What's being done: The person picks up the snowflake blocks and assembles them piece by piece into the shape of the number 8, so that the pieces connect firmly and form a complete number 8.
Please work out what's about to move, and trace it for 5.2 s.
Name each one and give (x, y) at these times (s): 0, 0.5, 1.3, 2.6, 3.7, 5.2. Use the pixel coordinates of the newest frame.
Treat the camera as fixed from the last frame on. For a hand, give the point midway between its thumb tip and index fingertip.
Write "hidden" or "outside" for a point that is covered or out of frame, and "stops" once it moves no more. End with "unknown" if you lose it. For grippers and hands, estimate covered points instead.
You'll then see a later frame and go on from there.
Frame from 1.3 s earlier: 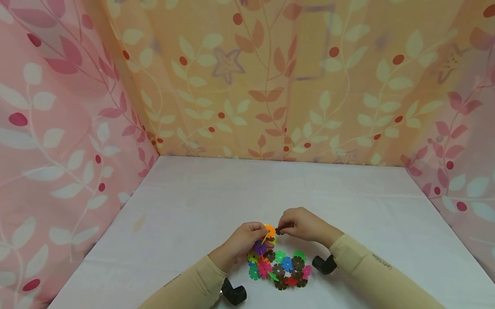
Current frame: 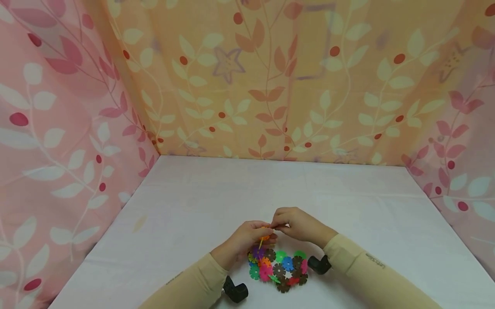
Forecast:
brown snowflake block: (273, 227) hidden hidden hidden hidden (256, 238)
yellow snowflake block: hidden (273, 238) (273, 238) (270, 227) (272, 225) (264, 231)
left hand: (274, 232) (267, 234) (266, 235) (267, 233) (268, 232) (260, 234)
right hand: (271, 231) (271, 241) (269, 244) (271, 228) (271, 226) (279, 247)

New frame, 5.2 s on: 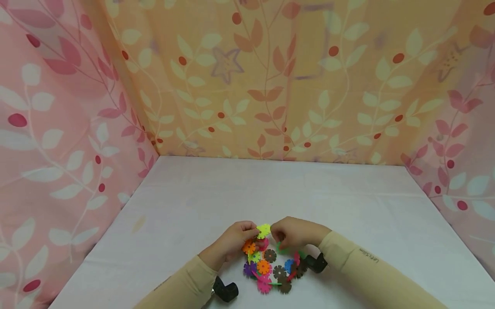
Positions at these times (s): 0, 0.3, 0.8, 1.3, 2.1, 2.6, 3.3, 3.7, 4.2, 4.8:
yellow snowflake block: (263, 231) (263, 230) (264, 229) (264, 229) (261, 232) (251, 239) (252, 240) (257, 240) hidden hidden
green snowflake block: (282, 251) (272, 226) (271, 225) (272, 225) (270, 227) hidden hidden hidden hidden hidden
green snowflake block: hidden (302, 254) (302, 254) (302, 254) (302, 254) (302, 254) (304, 243) (290, 221) (276, 221) (274, 225)
brown snowflake block: hidden hidden hidden hidden hidden hidden (299, 236) (283, 231) stops
left hand: (259, 234) (259, 234) (259, 233) (259, 233) (271, 233) (262, 234) (262, 235) (267, 234) (270, 233) (271, 233)
right hand: (278, 247) (273, 231) (271, 229) (269, 230) (270, 229) (298, 254) (301, 240) (289, 223) (276, 223) (274, 225)

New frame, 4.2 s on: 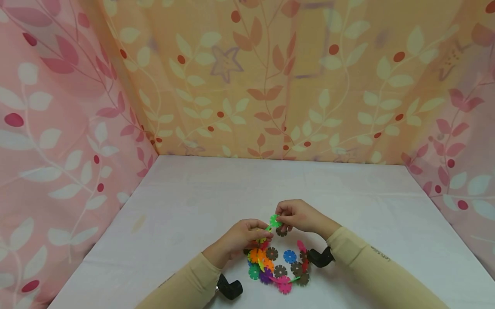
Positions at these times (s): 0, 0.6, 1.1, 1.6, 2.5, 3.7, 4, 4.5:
green snowflake block: (275, 221) (274, 225) (274, 225) (283, 210) (271, 226) (266, 229) stops
right hand: (276, 223) (274, 225) (275, 225) (281, 214) (271, 227) (277, 230) stops

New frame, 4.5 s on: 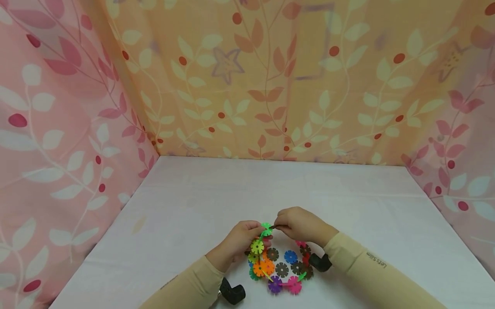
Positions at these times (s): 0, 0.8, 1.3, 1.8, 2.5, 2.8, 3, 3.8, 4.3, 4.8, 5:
multicolored snowflake block chain: (277, 277) (280, 271) (279, 271) (279, 267) (279, 264) (281, 264) (280, 264) (281, 263) (281, 262) stops
yellow snowflake block: (258, 246) (258, 260) (256, 259) (256, 259) (257, 258) (257, 261) (257, 260) (257, 264) (256, 262) (259, 265) (260, 265)
green snowflake block: (262, 238) (258, 250) (256, 250) (257, 250) (257, 250) hidden hidden hidden hidden hidden hidden
green snowflake block: (267, 229) (260, 244) (258, 243) (258, 244) (258, 244) (259, 246) stops
blue snowflake block: (291, 257) (291, 257) (290, 257) (280, 229) (273, 227) (273, 229) (272, 228) (275, 232) stops
right hand: (275, 231) (275, 238) (289, 259) (279, 232) (271, 228) (272, 229) (280, 229) (286, 240) (284, 238) (283, 235) (282, 235)

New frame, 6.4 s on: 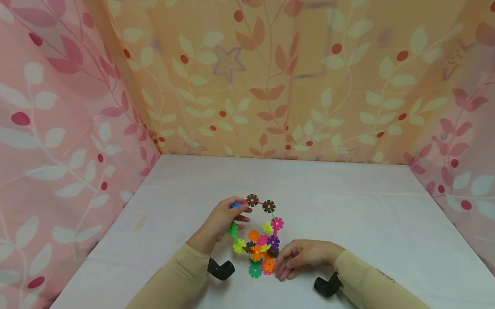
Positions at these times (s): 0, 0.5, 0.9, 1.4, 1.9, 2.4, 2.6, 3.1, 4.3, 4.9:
multicolored snowflake block chain: (254, 226) (245, 209) (245, 208) (243, 215) (247, 223) (262, 249) (267, 252) (271, 260) (274, 259) (275, 259)
brown snowflake block: (248, 246) (243, 231) (244, 229) (242, 237) (247, 246) (259, 273) (260, 276) (262, 284) (269, 285) (270, 284)
yellow snowflake block: (239, 245) (235, 230) (235, 229) (233, 236) (237, 244) (249, 270) (250, 272) (253, 280) (259, 280) (260, 280)
green snowflake block: (232, 228) (225, 216) (224, 216) (222, 223) (227, 230) (241, 251) (243, 253) (245, 259) (249, 260) (250, 260)
blue snowflake block: (235, 205) (222, 194) (222, 194) (220, 199) (227, 207) (243, 227) (247, 229) (256, 241) stops
pink snowflake block: hidden hidden hidden (271, 262) (277, 267) (294, 225) (289, 221) (279, 225) stops
orange snowflake block: hidden hidden (278, 236) (289, 229) stops
teal snowflake block: (255, 270) (252, 267) (254, 209) (254, 197) stops
yellow snowflake block: (268, 228) (268, 228) (275, 218) (276, 207) stops
orange snowflake block: (268, 265) (262, 252) (268, 226) (274, 215) stops
brown snowflake block: (274, 252) (263, 235) (265, 219) (267, 203) stops
brown snowflake block: (279, 246) (276, 233) (279, 227) (285, 216) stops
brown snowflake block: (296, 249) (294, 237) stops
pink snowflake block: (263, 240) (263, 240) (258, 218) (260, 209) stops
yellow snowflake block: hidden (244, 247) (246, 237) (255, 228) (264, 219) stops
left hand: (247, 205) (234, 192) (232, 190) (231, 197) (237, 206) (254, 227) (260, 231) (268, 232) (273, 228) (280, 229)
right hand: (279, 267) (257, 284) (247, 264) (265, 258) (279, 266) (295, 233) (290, 228) (280, 228) (279, 227) (291, 231)

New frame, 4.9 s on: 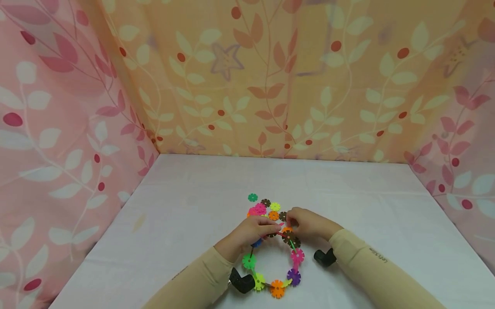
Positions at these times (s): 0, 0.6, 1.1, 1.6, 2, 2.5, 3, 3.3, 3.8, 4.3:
multicolored snowflake block chain: (274, 260) (274, 261) (273, 261) (273, 259) (274, 258) (282, 254) (309, 251) (320, 250) (322, 245) (330, 247)
brown snowflake block: (268, 286) (268, 286) (268, 286) (269, 284) (269, 284) (284, 279) (324, 270) hidden hidden hidden
yellow snowflake block: (258, 282) (259, 282) (259, 282) (260, 281) (260, 281) (274, 279) (318, 277) (341, 266) hidden hidden
green snowflake block: (249, 261) (250, 263) (250, 262) (250, 260) (250, 261) (261, 263) (299, 274) (327, 275) (331, 266) (348, 254)
brown snowflake block: (251, 251) (252, 252) (252, 252) (252, 251) (252, 251) (261, 252) (293, 265) (317, 269) (322, 260) (339, 255)
blue snowflake block: (258, 242) (259, 244) (259, 243) (259, 241) (258, 241) (265, 242) (288, 255) (306, 263) (311, 258) (330, 256)
pink snowflake block: (279, 227) (281, 227) (280, 226) (279, 226) (280, 226) (286, 225) (292, 225) (297, 233) (295, 232) hidden
orange snowflake block: (287, 230) (288, 229) (289, 218) (286, 219) (283, 219) (284, 212) (290, 215) (293, 223) (289, 223) (300, 227)
left hand: (279, 230) (281, 230) (279, 230) (280, 228) (279, 228) (281, 223) (293, 227) (303, 237) (303, 233) (305, 242)
right hand: (291, 231) (286, 232) (288, 219) (285, 222) (283, 222) (288, 224) (297, 221) (298, 223) (293, 226) (300, 231)

